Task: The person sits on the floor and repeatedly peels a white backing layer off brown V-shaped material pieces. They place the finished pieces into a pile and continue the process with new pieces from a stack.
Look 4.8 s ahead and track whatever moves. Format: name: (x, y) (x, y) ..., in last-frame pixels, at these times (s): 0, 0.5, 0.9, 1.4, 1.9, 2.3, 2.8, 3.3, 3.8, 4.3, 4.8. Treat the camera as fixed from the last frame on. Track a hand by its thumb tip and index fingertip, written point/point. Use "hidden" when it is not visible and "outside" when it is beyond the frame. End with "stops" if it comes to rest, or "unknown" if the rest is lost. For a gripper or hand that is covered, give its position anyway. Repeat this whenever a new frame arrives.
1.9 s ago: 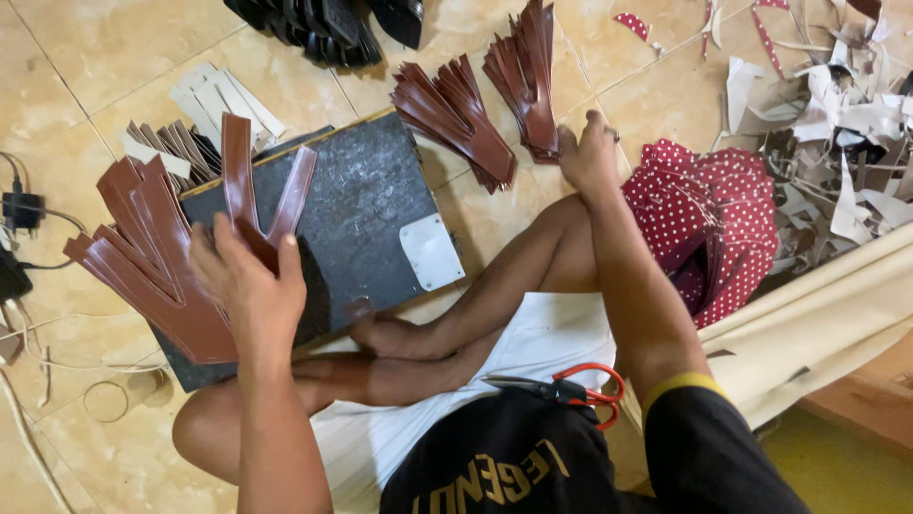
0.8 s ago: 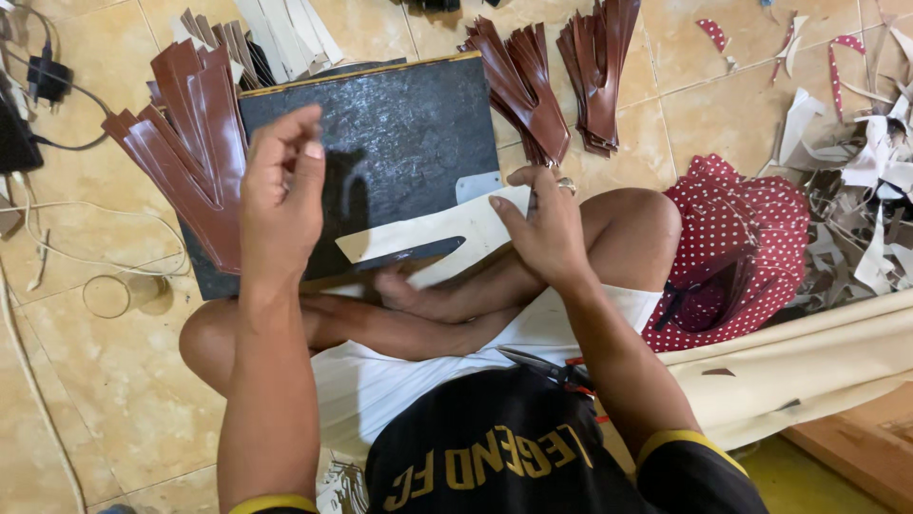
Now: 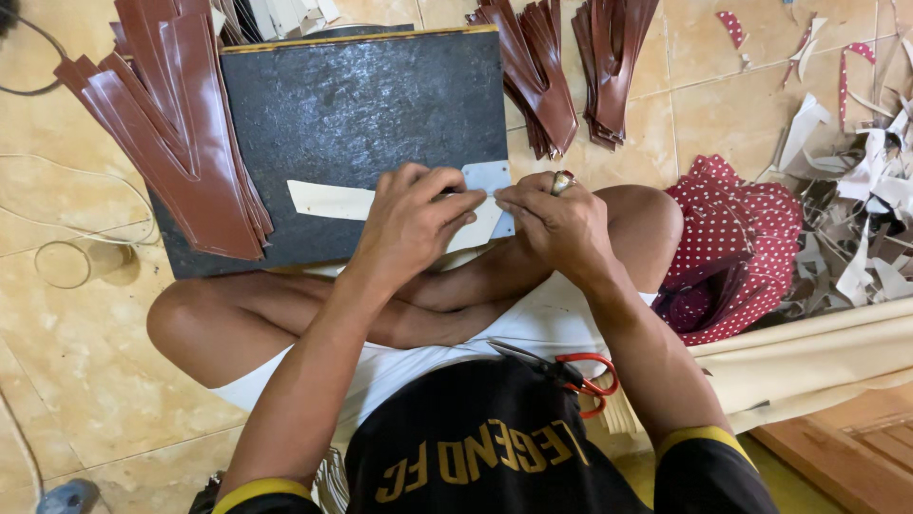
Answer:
brown V-shaped piece with white backing: (428, 218) (429, 232) (479, 235) (520, 219) (507, 229) (503, 222) (561, 191) (530, 202) (408, 189) (376, 197) (375, 201)
left hand: (472, 219)/(483, 198) (492, 211)/(499, 200) (504, 210)/(495, 204) (509, 214)/(500, 208) (515, 214)/(506, 204) (517, 217)/(504, 212) (493, 212)/(501, 187) (506, 221)/(501, 185) (486, 221)/(482, 191) (471, 231)/(477, 198) (478, 235)/(486, 215)
right hand: (508, 204)/(501, 195) (525, 180)/(525, 180) (524, 168)/(521, 182) (516, 164)/(515, 181) (504, 172)/(511, 186) (510, 178)/(522, 180) (609, 159)/(604, 156) (510, 278)/(523, 259) (513, 203)/(514, 183) (512, 213)/(510, 197) (528, 228)/(508, 209)

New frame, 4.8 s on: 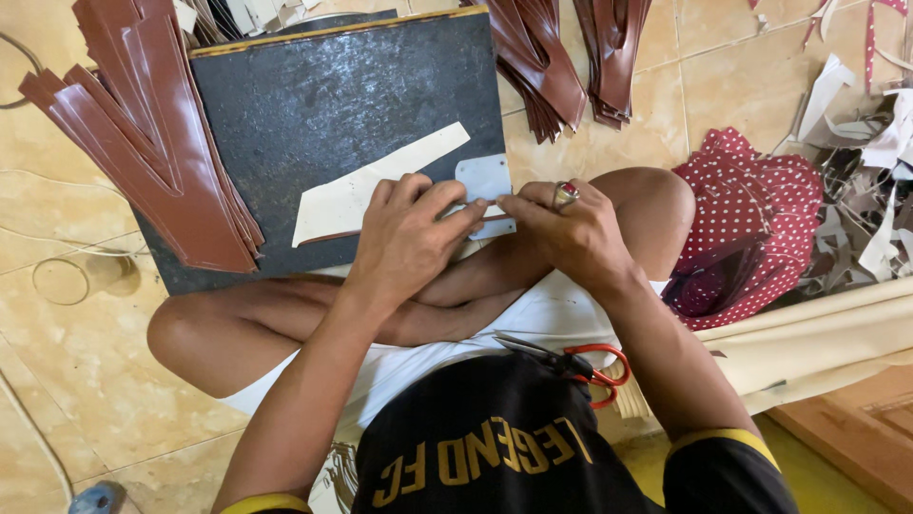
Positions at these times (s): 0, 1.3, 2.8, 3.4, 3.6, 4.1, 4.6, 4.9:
brown V-shaped piece with white backing: (365, 197) (470, 179) (496, 201) (509, 215) (508, 195) (504, 175) (527, 156) (526, 158)
left hand: (475, 227)/(482, 206) (501, 222)/(497, 201) (484, 222)/(472, 187) (484, 226)/(487, 197) (490, 232)/(482, 203) (479, 227)/(479, 211) (511, 207)/(502, 204) (509, 218)/(501, 211)
right hand: (527, 216)/(505, 198) (521, 150)/(523, 166) (506, 212)/(499, 192) (523, 194)/(520, 172) (514, 189)/(508, 167) (516, 222)/(496, 200) (521, 188)/(513, 186) (517, 175)/(509, 178)

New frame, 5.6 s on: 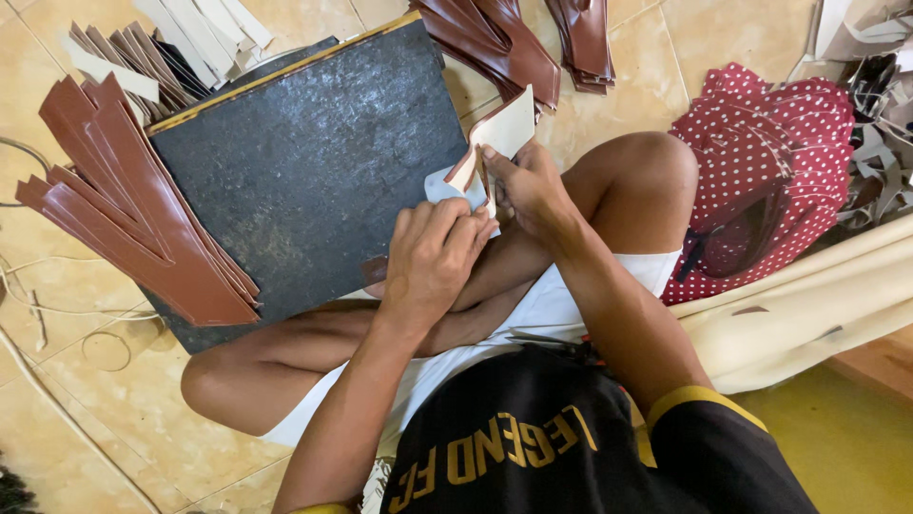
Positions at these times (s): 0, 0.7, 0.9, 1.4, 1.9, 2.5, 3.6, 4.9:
brown V-shaped piece with white backing: (496, 138) (574, 70) (545, 137) (366, 259) (343, 276) (373, 279) (502, 225) (517, 140)
left hand: (496, 228)/(479, 227) (482, 243)/(475, 215) (447, 286)/(341, 211) (355, 246)/(322, 222) (455, 219)/(450, 201) (471, 207)/(470, 197) (485, 222)/(476, 216) (475, 176)/(471, 153)
right hand: (486, 146)/(485, 147) (571, 76)/(563, 65) (538, 165)/(523, 99) (478, 200)/(475, 184) (481, 199)/(468, 189) (482, 166)/(486, 169) (487, 135)/(492, 134) (458, 170)/(471, 135)

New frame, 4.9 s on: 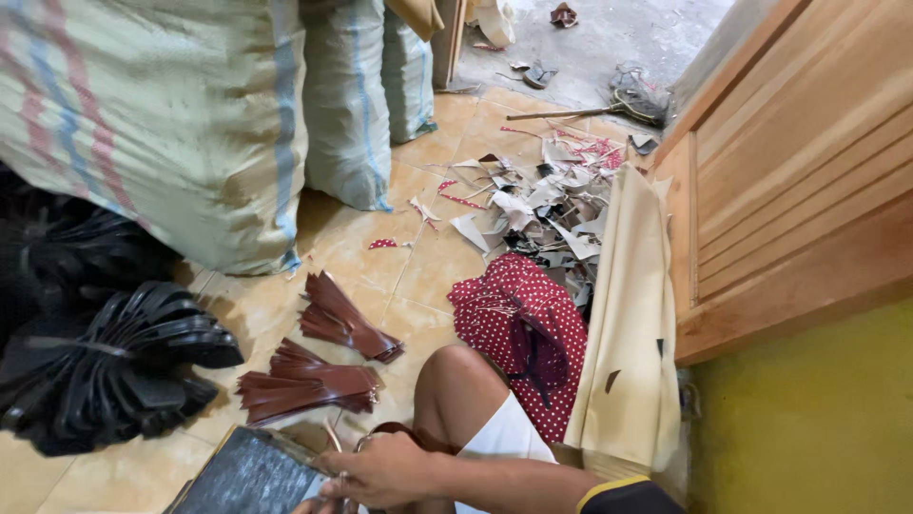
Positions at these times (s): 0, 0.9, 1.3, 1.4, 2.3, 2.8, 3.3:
brown V-shaped piece with white backing: (357, 440) (271, 388) (280, 387) (287, 384) (270, 436) stops
left hand: (362, 486)/(347, 473) outside outside outside outside outside outside
right hand: (332, 491)/(332, 461) (313, 411)/(307, 359) (313, 413)/(313, 350) (320, 403)/(324, 345) (364, 467)/(354, 454) outside (328, 499)/(305, 490)

